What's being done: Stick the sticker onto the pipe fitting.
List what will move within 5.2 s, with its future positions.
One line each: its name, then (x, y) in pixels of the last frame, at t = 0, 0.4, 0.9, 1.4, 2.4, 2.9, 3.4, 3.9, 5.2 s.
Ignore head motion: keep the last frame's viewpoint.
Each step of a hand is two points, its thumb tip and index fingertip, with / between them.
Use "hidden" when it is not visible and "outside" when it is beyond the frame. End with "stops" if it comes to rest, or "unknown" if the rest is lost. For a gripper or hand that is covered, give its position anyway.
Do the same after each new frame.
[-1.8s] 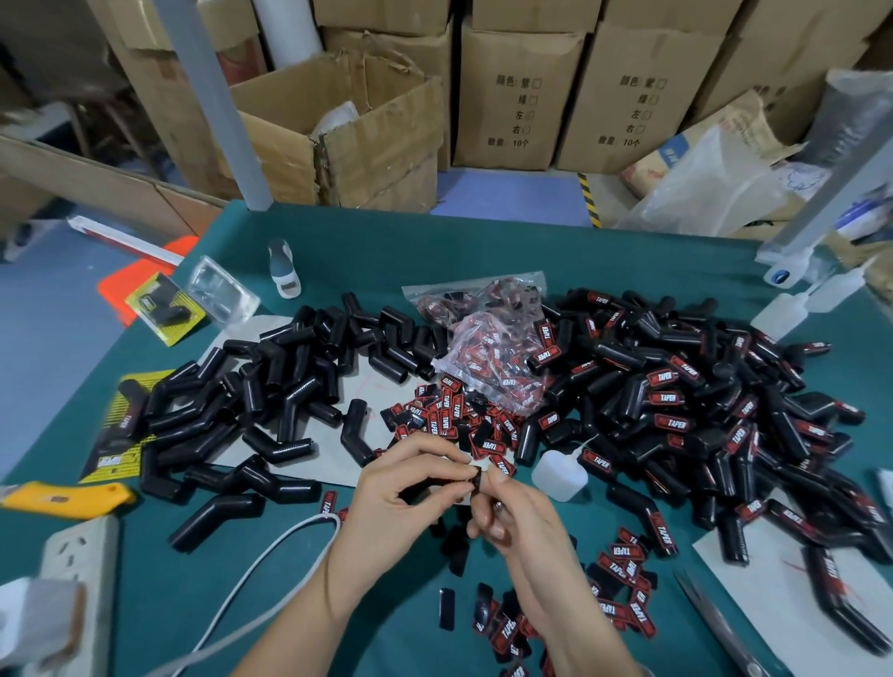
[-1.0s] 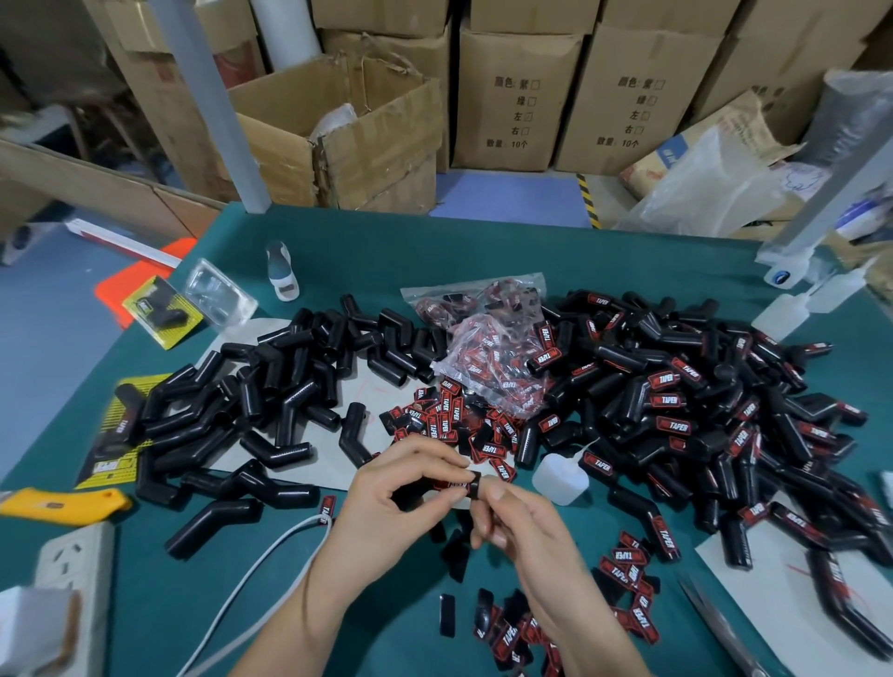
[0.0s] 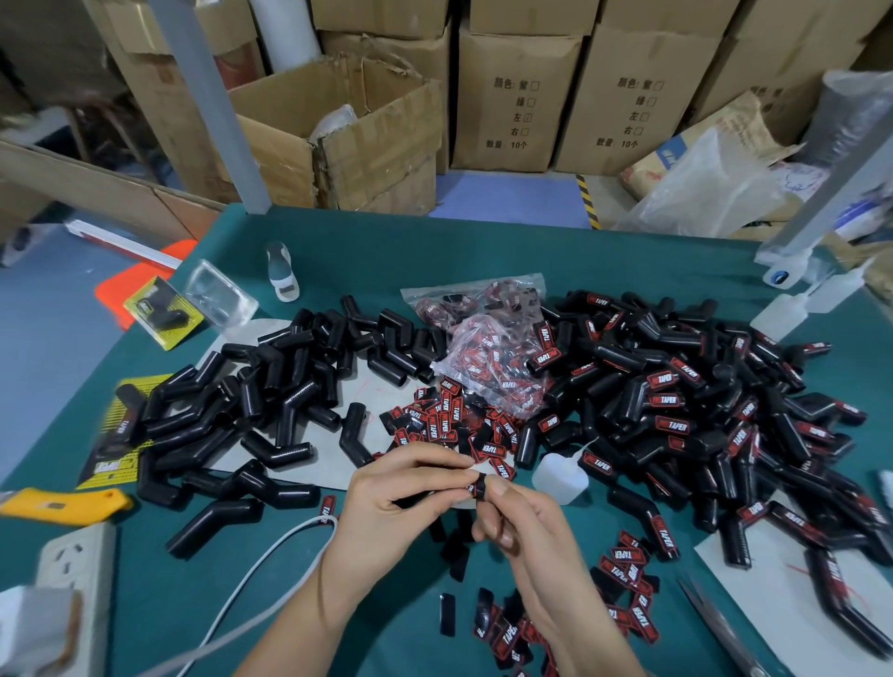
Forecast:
left hand: (463, 486)/(470, 474) (460, 480)/(472, 470) (453, 482)/(459, 464) (455, 483)/(462, 472) (449, 488)/(457, 471) (450, 489)/(456, 471) (455, 487)/(452, 470) (451, 485)/(468, 463) (462, 479)/(468, 476)
right hand: (492, 483)/(496, 540) (470, 491)/(457, 517) (475, 485)/(462, 517) (475, 490)/(477, 534) (475, 498)/(480, 540) (474, 492)/(484, 540) (475, 487)/(456, 506) (486, 480)/(502, 531) (484, 485)/(501, 540)

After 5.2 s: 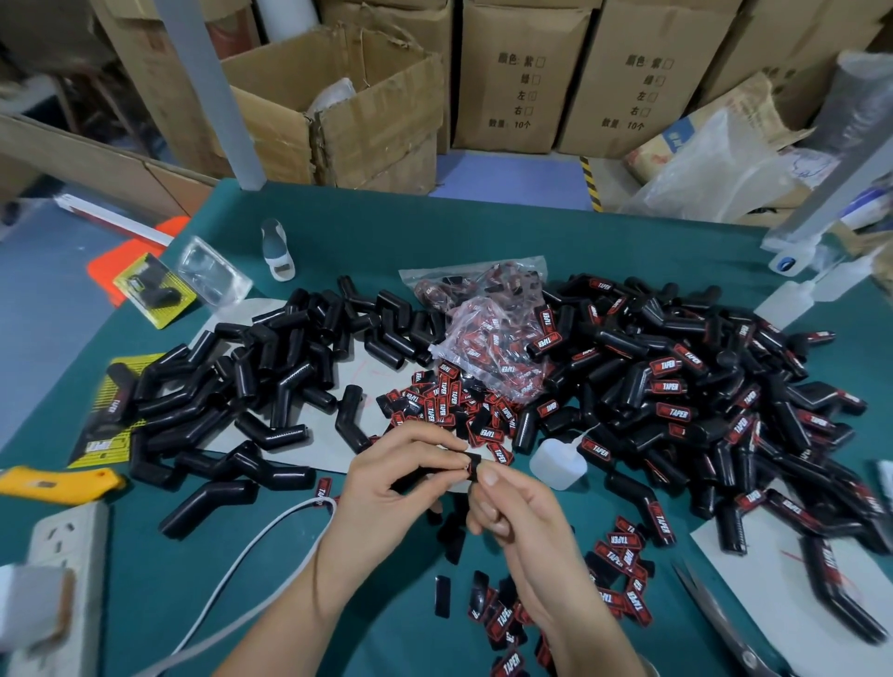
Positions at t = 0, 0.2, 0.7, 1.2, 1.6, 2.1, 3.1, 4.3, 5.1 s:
left hand: (459, 463)/(465, 461) (457, 464)/(464, 460) (452, 466)/(465, 457) (459, 465)/(464, 460) (451, 468)/(464, 455) (446, 472)/(456, 429) (452, 474)/(470, 430) (451, 470)/(467, 452) (448, 468)/(465, 447)
right hand: (482, 469)/(498, 525) (482, 467)/(497, 521) (482, 466)/(498, 521) (483, 467)/(499, 522) (466, 477)/(445, 480) (466, 478)/(451, 463) (473, 474)/(453, 466) (465, 478)/(452, 461) (479, 471)/(452, 456)

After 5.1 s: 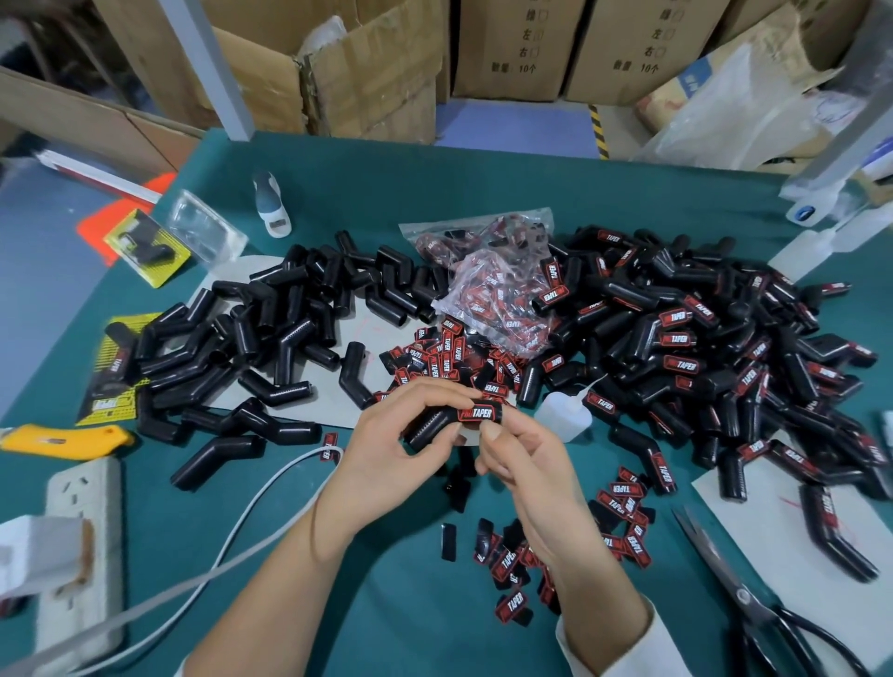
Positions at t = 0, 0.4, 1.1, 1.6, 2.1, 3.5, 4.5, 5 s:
right hand: (484, 423)/(457, 409) (477, 423)/(457, 406) (471, 422)/(456, 406) (478, 430)/(447, 420) (476, 433)/(446, 438) (477, 419)/(463, 405) (471, 426)/(452, 423) (469, 427)/(454, 442)

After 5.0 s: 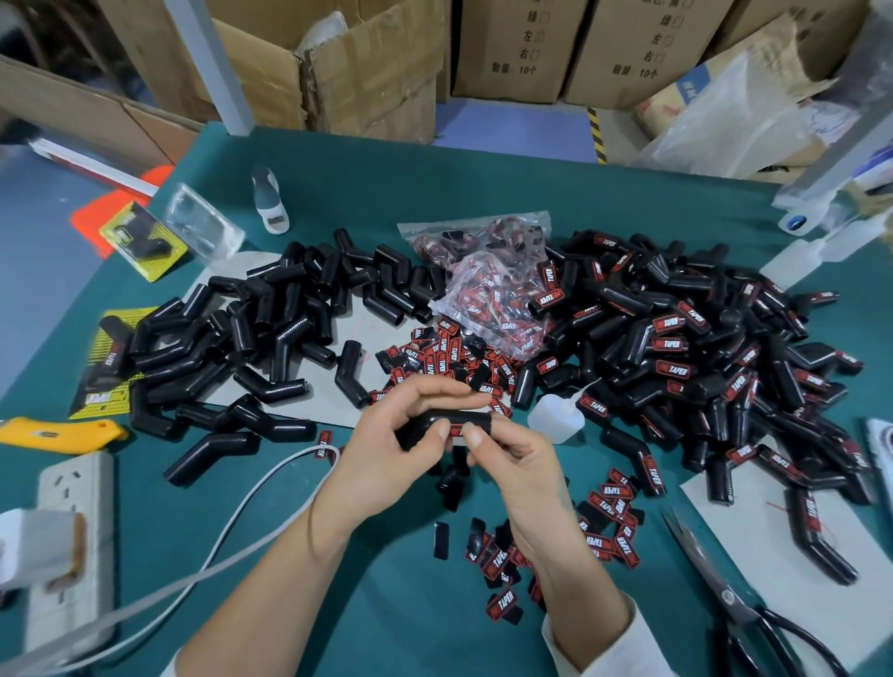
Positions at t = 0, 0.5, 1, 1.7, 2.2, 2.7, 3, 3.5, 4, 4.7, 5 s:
left hand: (445, 420)/(463, 390) (449, 416)/(467, 412) (452, 421)/(462, 412) (457, 425)/(473, 410) (433, 425)/(474, 408) (434, 425)/(477, 401) (448, 426)/(454, 373) (448, 419)/(454, 379) (448, 413)/(460, 401) (458, 416)/(483, 399) (460, 419)/(477, 393)
right hand: (464, 427)/(449, 442) (482, 412)/(482, 461) (487, 420)/(487, 471) (479, 423)/(484, 468) (479, 422)/(494, 472) (463, 428)/(445, 453) (457, 429)/(444, 416) (477, 418)/(464, 448) (476, 414)/(469, 460) (476, 421)/(455, 434) (486, 411)/(479, 455)

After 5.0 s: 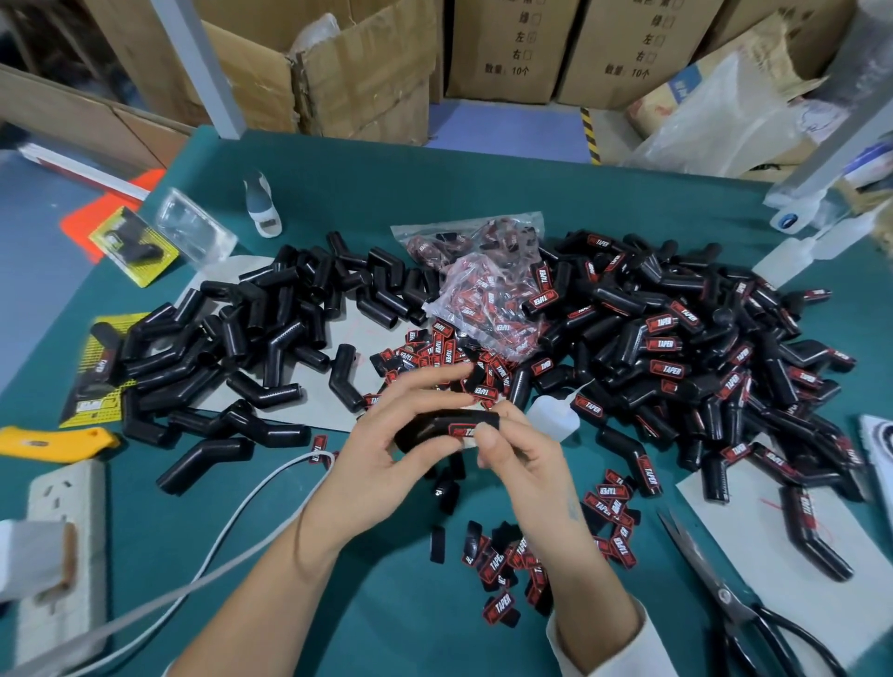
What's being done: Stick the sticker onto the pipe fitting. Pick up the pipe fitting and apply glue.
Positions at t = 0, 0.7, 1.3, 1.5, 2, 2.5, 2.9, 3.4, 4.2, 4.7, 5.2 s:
black bent pipe fitting with red sticker: (444, 423) (436, 419) (472, 450) (465, 463) (467, 420) (469, 419) (470, 419) (447, 394) (436, 383) (429, 376) (429, 376)
white needle-tip glue bottle: (553, 419) (553, 419) (553, 419) (553, 419) (553, 419) (553, 419) (553, 419) (554, 416) (589, 425) (535, 450) (530, 452)
left hand: (455, 423)/(471, 396) (455, 427)/(451, 402) (437, 424)/(474, 414) (466, 458)/(472, 410) (446, 417)/(463, 417) (454, 424)/(467, 415) (455, 423)/(468, 415) (442, 401)/(439, 411) (431, 392)/(430, 410) (420, 389)/(420, 401) (414, 389)/(414, 411)
right hand: (480, 414)/(474, 458) (486, 414)/(457, 445) (500, 410)/(487, 431) (482, 421)/(470, 425) (499, 405)/(476, 396) (502, 406)/(480, 391) (506, 406)/(484, 385) (532, 429)/(563, 400) (569, 436)/(599, 407) (527, 451)/(536, 430) (527, 454)/(530, 431)

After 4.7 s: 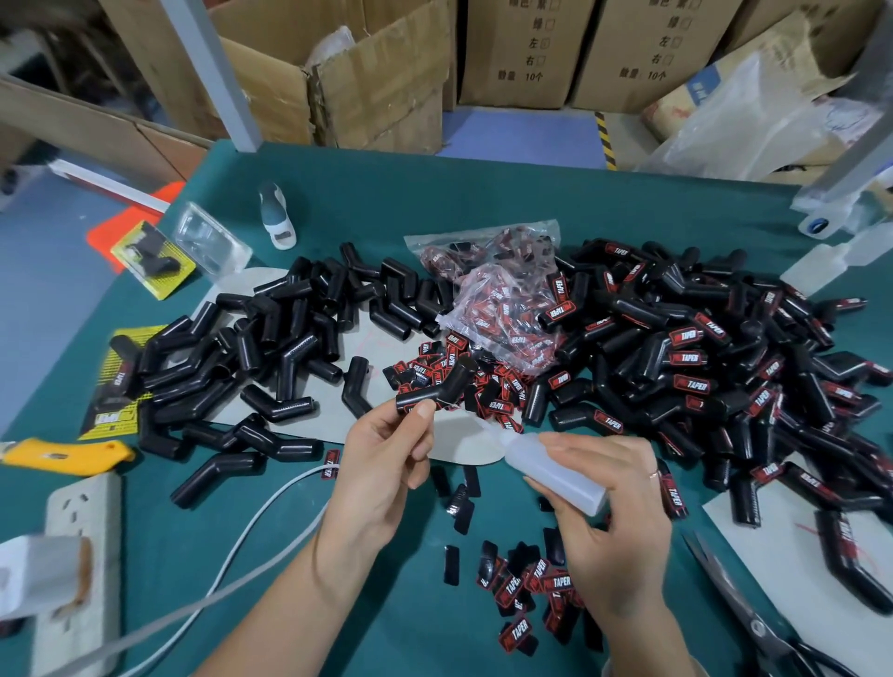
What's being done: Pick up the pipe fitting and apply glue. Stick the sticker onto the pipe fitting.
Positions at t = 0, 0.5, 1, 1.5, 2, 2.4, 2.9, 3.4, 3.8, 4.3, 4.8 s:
white needle-tip glue bottle: (554, 473) (548, 474) (550, 476) (551, 475) (549, 477) (549, 476) (550, 476) (563, 475) (585, 439) (554, 443) (557, 442)
right hand: (544, 471)/(554, 451) (544, 474)/(548, 452) (550, 474)/(549, 452) (555, 474)/(551, 452) (553, 479)/(546, 454) (553, 479)/(547, 452) (555, 478)/(549, 453) (550, 470)/(565, 452) (562, 440)/(605, 422) (539, 442)/(560, 428) (538, 459)/(561, 410)

